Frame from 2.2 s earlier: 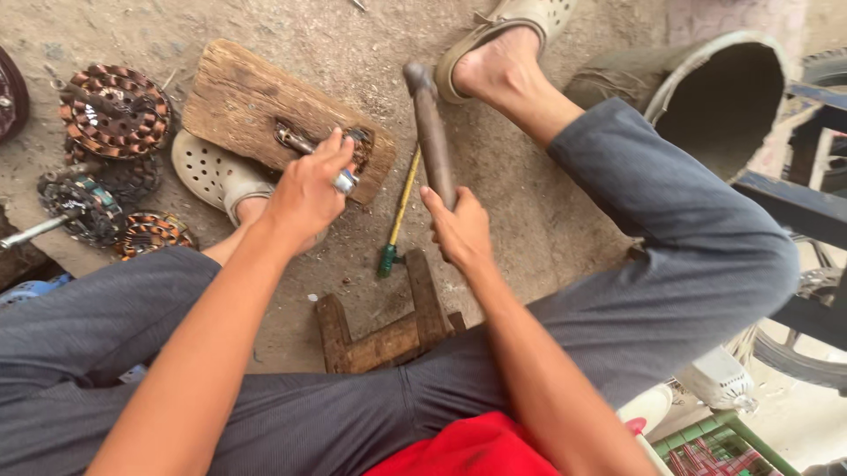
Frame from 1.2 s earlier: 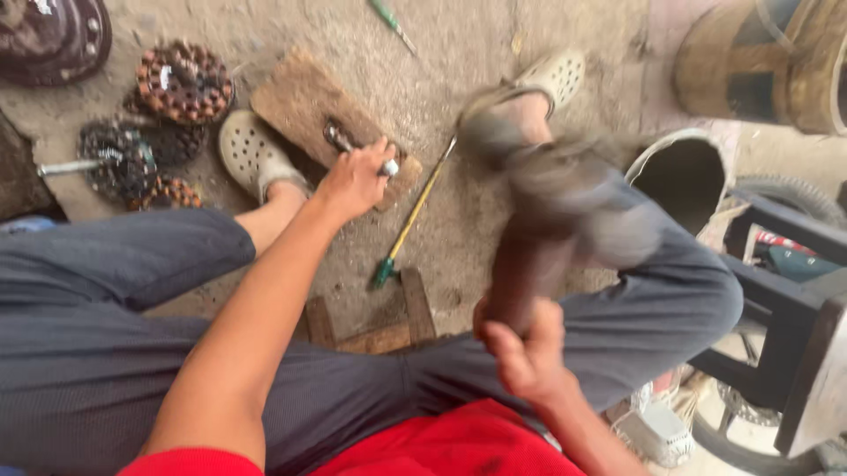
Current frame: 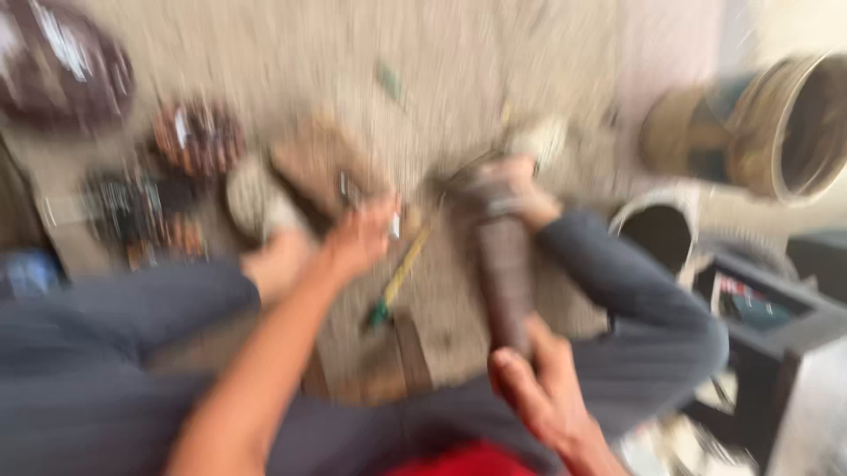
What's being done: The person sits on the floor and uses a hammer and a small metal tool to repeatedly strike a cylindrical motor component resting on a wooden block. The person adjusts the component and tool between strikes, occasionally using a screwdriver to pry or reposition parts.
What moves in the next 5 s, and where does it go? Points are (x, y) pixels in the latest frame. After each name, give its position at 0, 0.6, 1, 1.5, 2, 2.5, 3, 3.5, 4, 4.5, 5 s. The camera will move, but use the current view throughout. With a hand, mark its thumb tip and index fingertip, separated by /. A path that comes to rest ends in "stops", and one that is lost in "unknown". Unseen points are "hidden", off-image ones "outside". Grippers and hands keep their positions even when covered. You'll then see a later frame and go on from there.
ball-peen hammer with wooden handle: (500, 264) (470, 263) (503, 286) (458, 246) (440, 264) (477, 277) (433, 274) (473, 286) (497, 228) (416, 198) (418, 188)
left hand: (387, 227)/(401, 201) (387, 226)/(399, 200) (387, 238)/(402, 210) (391, 220)/(397, 204) (393, 219)/(402, 194) (396, 242)/(394, 212) (409, 218)/(410, 192) (402, 244)/(399, 217) (370, 250)/(386, 211) (339, 198)/(347, 195) (345, 195)/(351, 197)
right hand: (488, 349)/(490, 353) (476, 346)/(483, 349) (484, 354)/(494, 350) (475, 333)/(478, 326) (471, 331)/(489, 329) (475, 361)/(489, 357) (461, 327)/(482, 324) (478, 374)/(491, 376) (499, 297)/(501, 308) (429, 242)/(443, 231) (394, 229)/(383, 224)

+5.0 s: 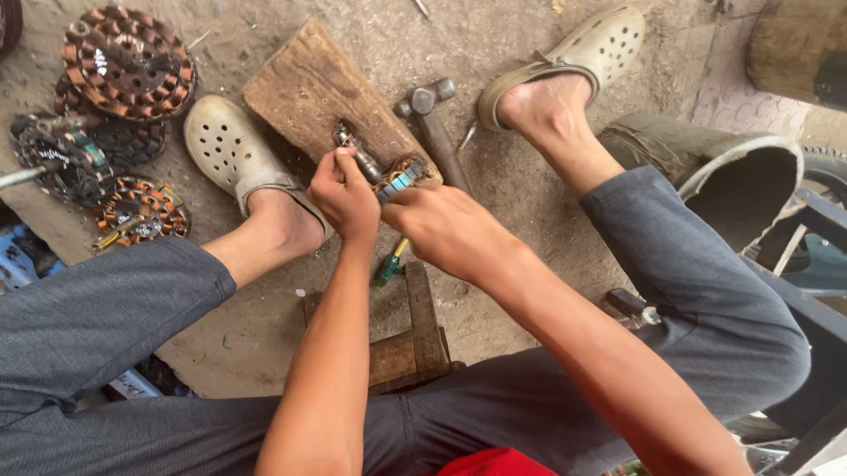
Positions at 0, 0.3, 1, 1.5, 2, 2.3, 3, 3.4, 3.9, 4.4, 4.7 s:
ball-peen hammer with wooden handle: (438, 139) (438, 139) (438, 139) (438, 139) (438, 139) (438, 139) (443, 134) (457, 136) (511, 243) (574, 237) (490, 112)
flat metal blade with blue handle: hidden (680, 134) (450, 203) (439, 179) (417, 180) hidden hidden hidden hidden hidden hidden
left hand: (342, 150)/(352, 149) (342, 151)/(357, 156) (331, 160)/(349, 165) (326, 143)/(344, 150) (330, 135)/(351, 146) (332, 135)/(349, 146) (424, 205)/(436, 164) (409, 202)/(429, 163) (422, 185)/(427, 150) (421, 199)/(431, 160) (370, 167)/(377, 141)
right hand: (402, 225)/(388, 218) (647, 166)/(646, 115) (475, 229)/(468, 203) (455, 194)/(447, 175) (430, 184)/(409, 170) (422, 183)/(419, 175) (452, 149)/(485, 134) (469, 186)/(488, 172) (546, 330)/(539, 327) (566, 335)/(554, 327) (492, 179)/(514, 176)

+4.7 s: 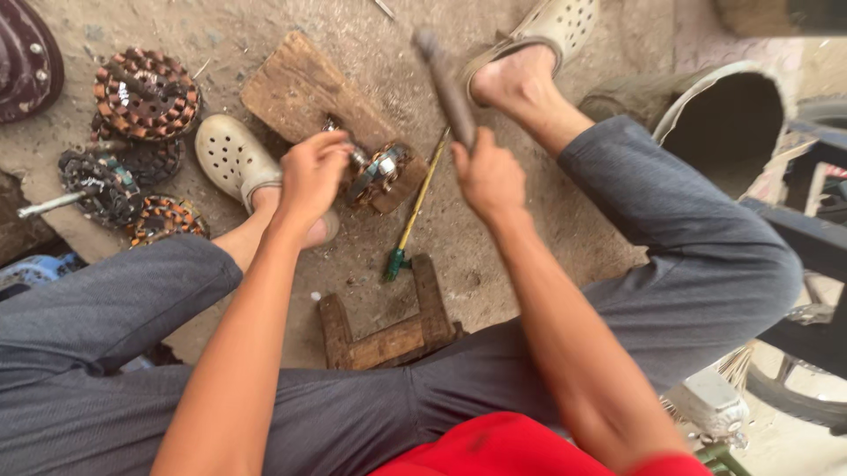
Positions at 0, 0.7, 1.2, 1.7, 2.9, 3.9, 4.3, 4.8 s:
ball-peen hammer with wooden handle: (449, 93) (430, 132) stops
copper-wound stator with blue-marked rim: (377, 173) (385, 171) (379, 188) (381, 158) (379, 153) (378, 157) (384, 148) (386, 158)
flat metal blade with blue handle: hidden hidden (502, 142) (497, 231) (505, 231) (425, 196) (407, 197) (422, 191)
left hand: (343, 153)/(349, 132) (339, 139)/(353, 146) (305, 154)/(329, 160) (367, 190)/(364, 151) (386, 179)/(353, 155) (388, 182)/(352, 154) (391, 179)/(364, 148) (404, 168)/(371, 148)
right hand: (457, 148)/(481, 145) (370, 182)/(361, 179) (499, 151)/(500, 129) (515, 223)/(516, 216) (510, 229)/(514, 219) (446, 212)/(434, 204) (435, 215)/(420, 209) (427, 193)/(440, 181)

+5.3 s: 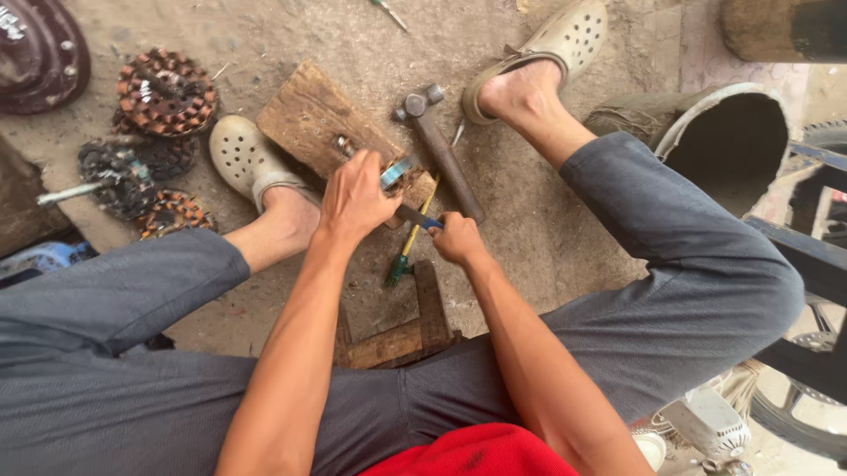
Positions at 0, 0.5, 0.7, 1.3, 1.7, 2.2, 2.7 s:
copper-wound stator with blue-marked rim: (390, 177) (413, 258) (403, 298) (364, 134) (190, 10) stops
flat metal blade with blue handle: (421, 218) (478, 189) (423, 230) (383, 92) outside (226, 83) (389, 96)
copper-wound stator with white writing: (167, 93) (167, 93) (167, 93) (167, 93) (167, 93) (239, 131) (392, 175)
left hand: (398, 194)/(378, 173) (413, 270)/(406, 271) (412, 323)/(403, 318) (401, 298)/(386, 224) (399, 237)/(384, 164) (413, 201)/(399, 123) (331, 212)/(283, 155)
right hand: (435, 229)/(443, 228) (464, 199)/(454, 199) (390, 262)/(403, 265) (378, 107)/(395, 94) (253, 0)/outside (230, 115)/(241, 102) (391, 143)/(399, 129)

